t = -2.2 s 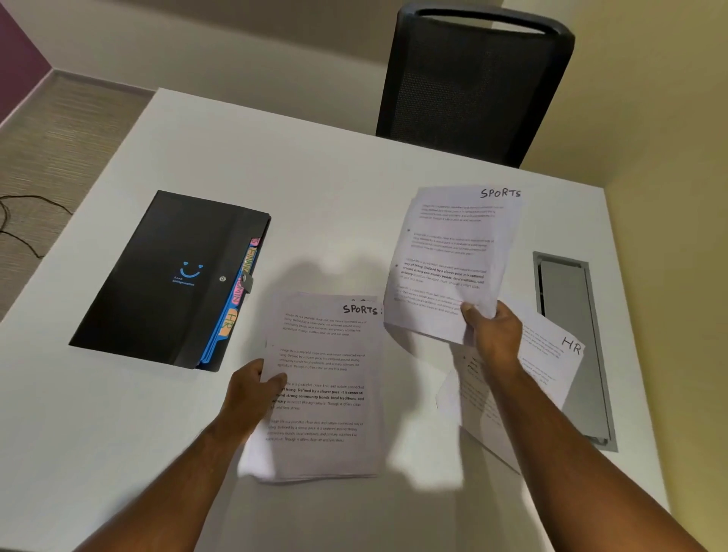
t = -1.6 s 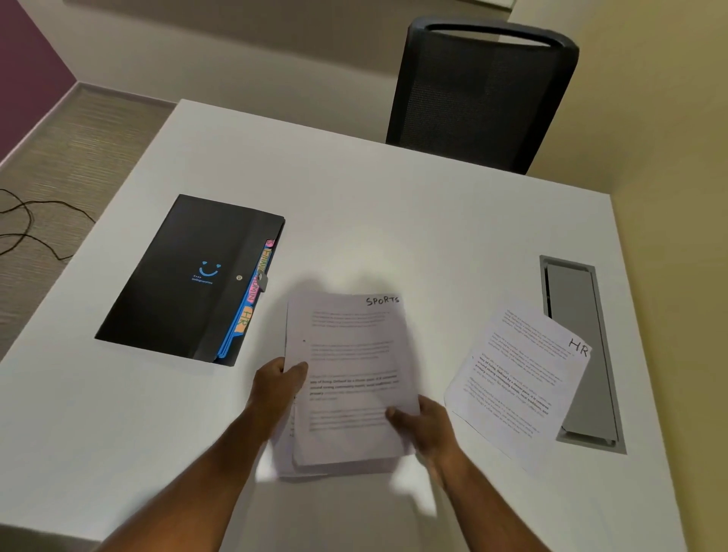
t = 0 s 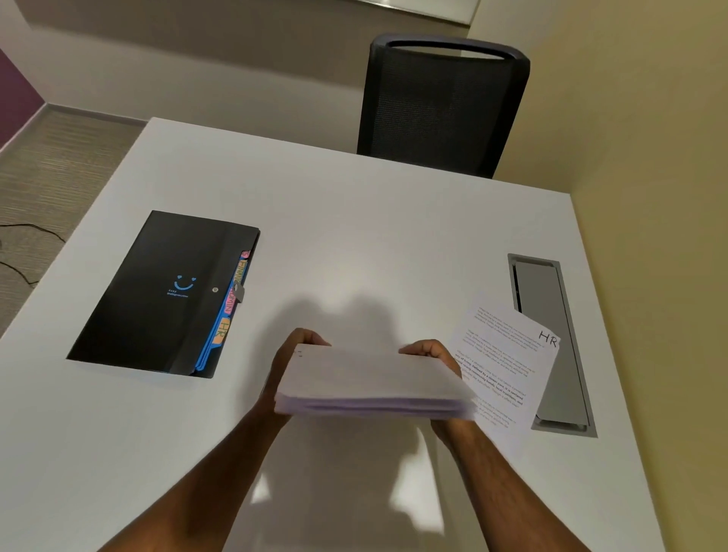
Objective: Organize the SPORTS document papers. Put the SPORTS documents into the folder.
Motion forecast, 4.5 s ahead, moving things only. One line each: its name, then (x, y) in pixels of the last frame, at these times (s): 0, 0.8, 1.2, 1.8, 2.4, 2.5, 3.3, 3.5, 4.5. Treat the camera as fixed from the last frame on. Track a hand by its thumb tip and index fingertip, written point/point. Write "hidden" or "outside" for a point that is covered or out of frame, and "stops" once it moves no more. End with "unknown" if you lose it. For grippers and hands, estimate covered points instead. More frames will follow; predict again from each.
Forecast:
stack of SPORTS papers: hidden (355, 396) (344, 355) (339, 354) (336, 355) (336, 354) (291, 316) (260, 301) (217, 283)

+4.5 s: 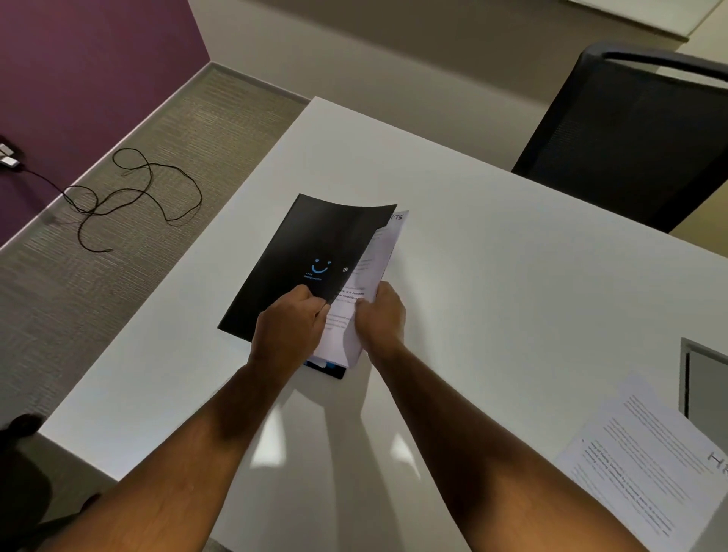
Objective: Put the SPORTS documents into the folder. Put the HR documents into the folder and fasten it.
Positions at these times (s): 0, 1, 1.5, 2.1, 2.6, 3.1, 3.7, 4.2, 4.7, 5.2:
stack of SPORTS papers: (358, 290) (340, 304) hidden hidden hidden hidden hidden hidden hidden hidden
HR papers: (646, 472) (646, 472) (646, 472) (646, 472) (642, 488) (629, 481) (634, 484) (614, 459) (520, 420) (454, 393)
left hand: (334, 315)/(317, 315) (329, 306)/(320, 314) (345, 326)/(333, 321) (376, 372)/(372, 371) (521, 438)/(520, 426) (578, 509)/(582, 462) (572, 499)/(579, 459) (564, 467)/(559, 466) (481, 419)/(479, 406) (395, 364)/(387, 373)
right hand: (362, 292)/(366, 288) (328, 306)/(333, 310) (344, 344)/(345, 343) (421, 437)/(411, 427) (584, 503)/(583, 500) (645, 545)/outside (662, 518)/(686, 540) (652, 498)/(663, 498) (578, 445)/(574, 448) (508, 423)/(511, 425)

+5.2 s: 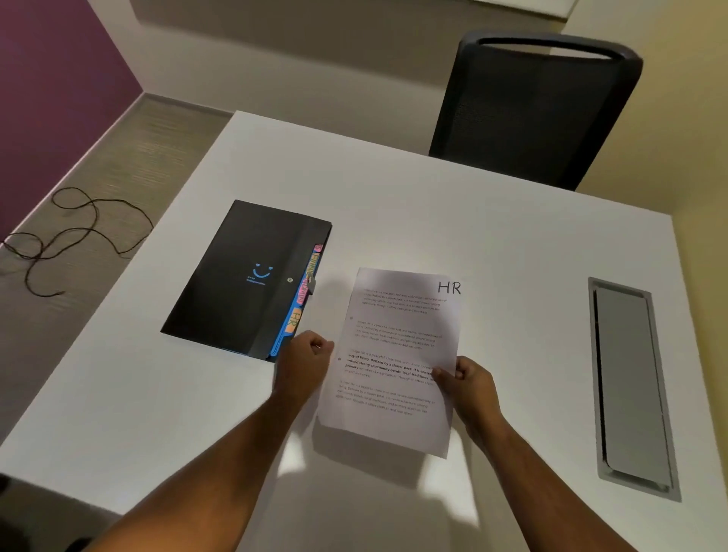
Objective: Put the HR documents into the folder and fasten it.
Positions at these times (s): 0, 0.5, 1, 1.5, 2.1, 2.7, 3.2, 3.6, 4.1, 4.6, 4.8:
left hand: (330, 341)/(323, 350) (293, 328)/(258, 297) (285, 322)/(261, 288) (271, 325)/(275, 272) (288, 344)/(274, 305) (286, 353)/(274, 301) (277, 353)/(275, 297) (268, 349)/(276, 298) (284, 342)/(268, 307) (270, 348)/(265, 303) (263, 340)/(262, 303)
right hand: (436, 374)/(438, 376) (430, 372)/(442, 378) (426, 366)/(428, 366) (425, 364)/(423, 362) (433, 374)/(441, 380) (432, 373)/(443, 379) (434, 375)/(444, 380) (433, 373)/(444, 379) (434, 378)/(444, 383) stops

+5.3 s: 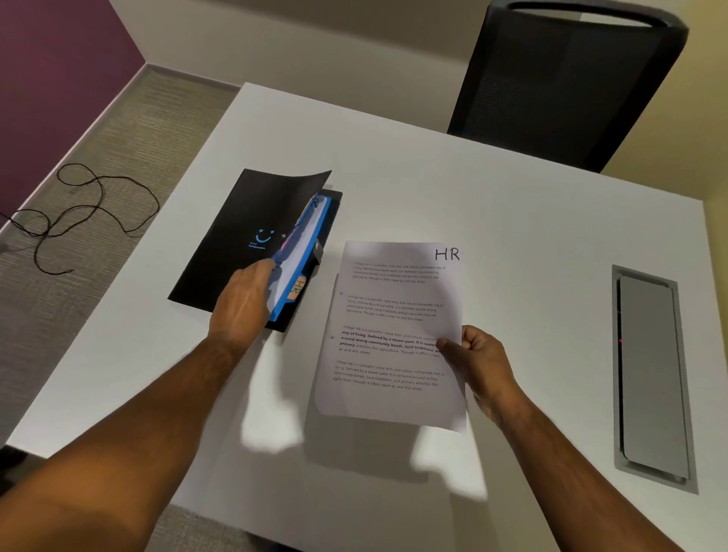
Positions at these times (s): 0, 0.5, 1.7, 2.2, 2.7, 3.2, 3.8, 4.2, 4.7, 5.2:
black expanding folder with smiley: (255, 246) (249, 244) (253, 238) (264, 232) (268, 241) (273, 249) (274, 245) (275, 244) (276, 244) (276, 251)
HR papers: (392, 332) (339, 275) (307, 250) (310, 233) (312, 257) hidden hidden hidden hidden hidden
left hand: (272, 301)/(272, 275) (274, 289)/(277, 269) (280, 291)/(272, 257) (284, 276)/(276, 261) (299, 306)/(291, 274) (305, 300)/(300, 285) (314, 255)/(314, 266) (314, 262)/(311, 269) (315, 260)/(304, 266) (240, 256)/(217, 246)
right hand: (437, 343)/(441, 347) (388, 278)/(390, 277) (311, 258)/(319, 252) (292, 247)/(296, 246) (319, 243)/(322, 244) (338, 270)/(351, 253) (326, 278)/(323, 264) (323, 280)/(321, 265) (324, 281)/(321, 265) (315, 286)/(326, 289)

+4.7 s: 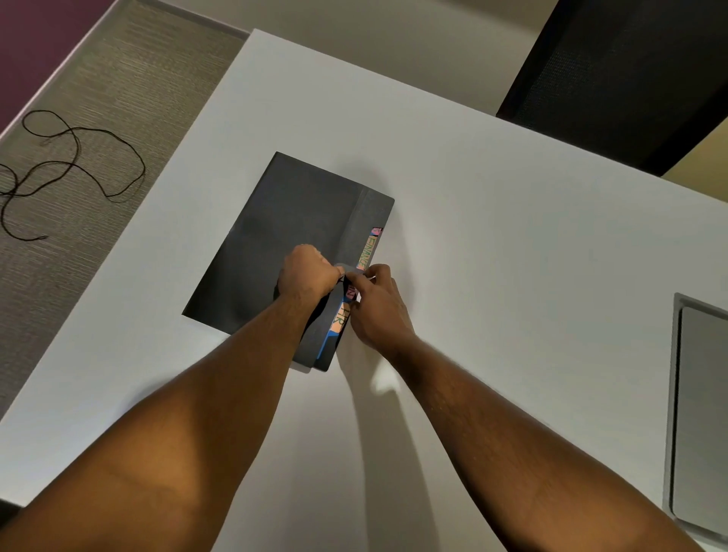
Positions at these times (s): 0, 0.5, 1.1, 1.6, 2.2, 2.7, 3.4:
black expanding folder with smiley: (293, 250) (294, 259) (330, 279) (459, 319) (550, 349) (549, 355) (554, 359)
left hand: (338, 268)/(324, 275) (248, 260)/(220, 246) (260, 287)/(257, 271) (390, 324)/(385, 302) (479, 347)/(476, 323) (490, 358)/(479, 336) (516, 409)/(518, 365)
right hand: (351, 299)/(347, 277) (339, 304)/(350, 305) (379, 316)/(391, 309) (510, 372)/(522, 357) (590, 406)/(608, 389) (583, 408)/(601, 391) (556, 437)/(563, 401)

